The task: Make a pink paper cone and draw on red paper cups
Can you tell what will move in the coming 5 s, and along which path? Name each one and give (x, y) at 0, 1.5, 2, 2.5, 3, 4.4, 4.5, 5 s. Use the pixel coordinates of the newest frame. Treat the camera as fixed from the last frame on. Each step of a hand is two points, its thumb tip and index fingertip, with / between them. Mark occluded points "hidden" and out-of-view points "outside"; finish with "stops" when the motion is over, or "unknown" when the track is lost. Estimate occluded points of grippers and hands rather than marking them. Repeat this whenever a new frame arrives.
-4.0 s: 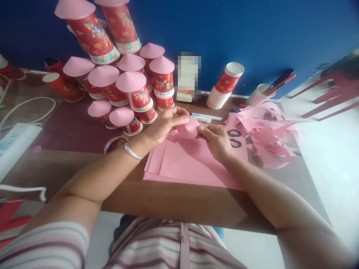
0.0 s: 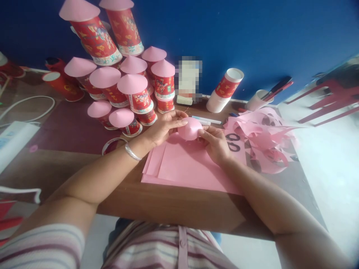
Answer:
left hand: (190, 121)/(186, 118) (191, 126)/(189, 121) (190, 118)/(189, 122) (193, 131)/(186, 131) (192, 131)/(186, 130) (188, 125)/(188, 125) stops
right hand: (199, 130)/(199, 134) (195, 135)/(191, 133) (196, 134)/(193, 134) (194, 135)/(190, 132) (194, 136)/(190, 133) (202, 127)/(201, 133) (205, 125)/(201, 132) (201, 128)/(200, 132)

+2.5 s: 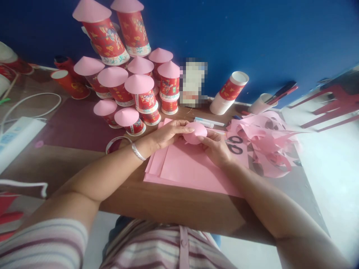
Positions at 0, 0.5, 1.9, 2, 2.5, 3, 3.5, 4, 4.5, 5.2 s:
left hand: (197, 132)/(189, 132) (196, 132)/(190, 131) (193, 126)/(192, 126) (192, 126)/(191, 126) (192, 126)/(191, 126) (193, 124)/(190, 126) (196, 127)/(191, 130) (191, 122)/(186, 125) stops
right hand: (198, 136)/(193, 133) (198, 137)/(194, 133) (206, 129)/(205, 134) (209, 126)/(205, 133) (205, 129)/(203, 134) (205, 128)/(200, 134) (196, 135)/(195, 136) (201, 130)/(201, 136) (199, 130)/(198, 139) (197, 131)/(197, 139)

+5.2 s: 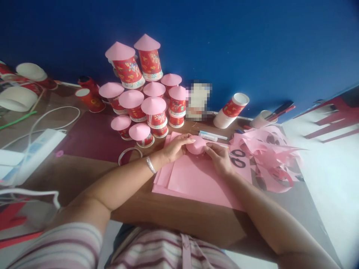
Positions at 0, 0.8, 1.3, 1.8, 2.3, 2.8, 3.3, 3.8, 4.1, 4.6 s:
left hand: (196, 140)/(193, 141) (190, 138)/(187, 139) (191, 141)/(191, 141) (190, 139)/(188, 140) (189, 138)/(187, 140) (187, 137)/(187, 138) (188, 137)/(186, 139) (188, 138)/(187, 139) (189, 138)/(186, 139) (191, 139)/(189, 141)
right hand: (203, 147)/(202, 153) (192, 147)/(192, 146) (192, 147)/(194, 149) (195, 146)/(193, 148) (200, 141)/(198, 148) (203, 138)/(197, 147) (200, 141)/(198, 148) (198, 142)/(198, 147) (197, 143)/(196, 146) (192, 145)/(191, 149)

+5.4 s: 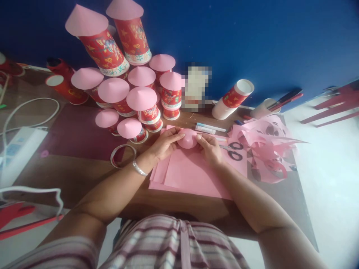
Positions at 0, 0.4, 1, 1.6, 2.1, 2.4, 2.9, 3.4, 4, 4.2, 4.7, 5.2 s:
pink paper cone: (187, 138) (188, 137) (185, 136) (186, 138) (185, 137) (183, 133) (184, 132) (184, 134) (186, 131) stops
black-handled scissors: (230, 149) (230, 149) (230, 149) (230, 149) (230, 149) (228, 150) (228, 149) (228, 148) (226, 148) (209, 143) (209, 141) (207, 143)
left hand: (185, 133)/(183, 132) (184, 133)/(184, 134) (182, 131)/(181, 132) (183, 132)/(182, 133) (181, 131)/(178, 131) (178, 128)/(177, 126) (177, 127)/(178, 123) (176, 128)/(176, 126) (181, 124)/(180, 122) (182, 122)/(184, 119) (183, 123)/(186, 120) (185, 126)/(187, 124)
right hand: (196, 134)/(195, 143) (200, 132)/(192, 140) (198, 134)/(194, 143) (195, 136)/(194, 142) (219, 138)/(216, 138) (234, 151)/(232, 151) (238, 153)/(232, 149) (237, 151)/(232, 149) (223, 153)/(219, 141) (202, 151)/(201, 137) (205, 153)/(198, 141) (204, 155)/(198, 141)

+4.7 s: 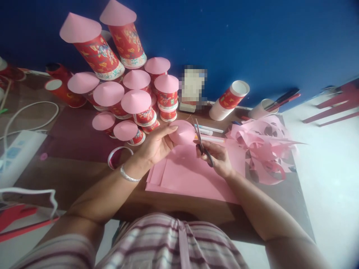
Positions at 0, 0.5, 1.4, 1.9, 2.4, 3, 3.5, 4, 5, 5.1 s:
pink paper cone: (182, 132) (182, 135) (183, 136) (183, 136) (183, 137) (183, 136) (180, 136) (184, 139) (187, 150) (187, 150)
black-handled scissors: (202, 144) (200, 146) (200, 147) (201, 147) (200, 148) (200, 146) (207, 150) (225, 154) stops
left hand: (178, 126)/(181, 122) (179, 129)/(181, 127) (179, 129)/(182, 127) (180, 129)/(184, 127) (180, 129)/(184, 127) (179, 129)/(183, 128) (175, 128)/(175, 126) (177, 132)/(179, 135) (184, 141)/(185, 144) (184, 141)/(184, 143)
right hand: (199, 156)/(193, 143) (198, 157)/(193, 144) (200, 158)/(193, 144) (199, 158)/(193, 144) (199, 158)/(194, 143) (200, 157)/(193, 144) (205, 152)/(207, 145) (223, 151)/(219, 144) (197, 142)/(194, 147) (195, 143)/(196, 148)

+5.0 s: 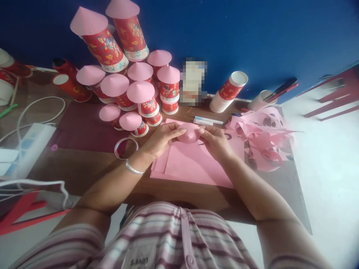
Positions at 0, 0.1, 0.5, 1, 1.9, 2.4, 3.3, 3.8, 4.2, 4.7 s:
pink paper cone: (189, 133) (189, 133) (190, 131) (189, 131) (157, 140) stops
pen with orange cap: (207, 129) (207, 129) (207, 129) (207, 129) (207, 129) (207, 129) (207, 129) (208, 125) (208, 126) (217, 128)
left hand: (186, 128)/(187, 132) (186, 128)/(186, 131) (185, 124)/(185, 131) (183, 124)/(179, 131) (155, 143)/(150, 136) (156, 152)/(160, 148) (157, 151)/(164, 150) (195, 152)/(199, 138) (194, 153)/(196, 138) (217, 119)/(217, 103)
right hand: (198, 129)/(195, 135) (196, 130)/(197, 136) (200, 125)/(196, 135) (198, 126)/(195, 132) (186, 143)/(183, 139) (185, 144)/(181, 142) (210, 141)/(206, 141) (209, 128)/(205, 125) (213, 126)/(209, 122) (231, 86)/(244, 62)

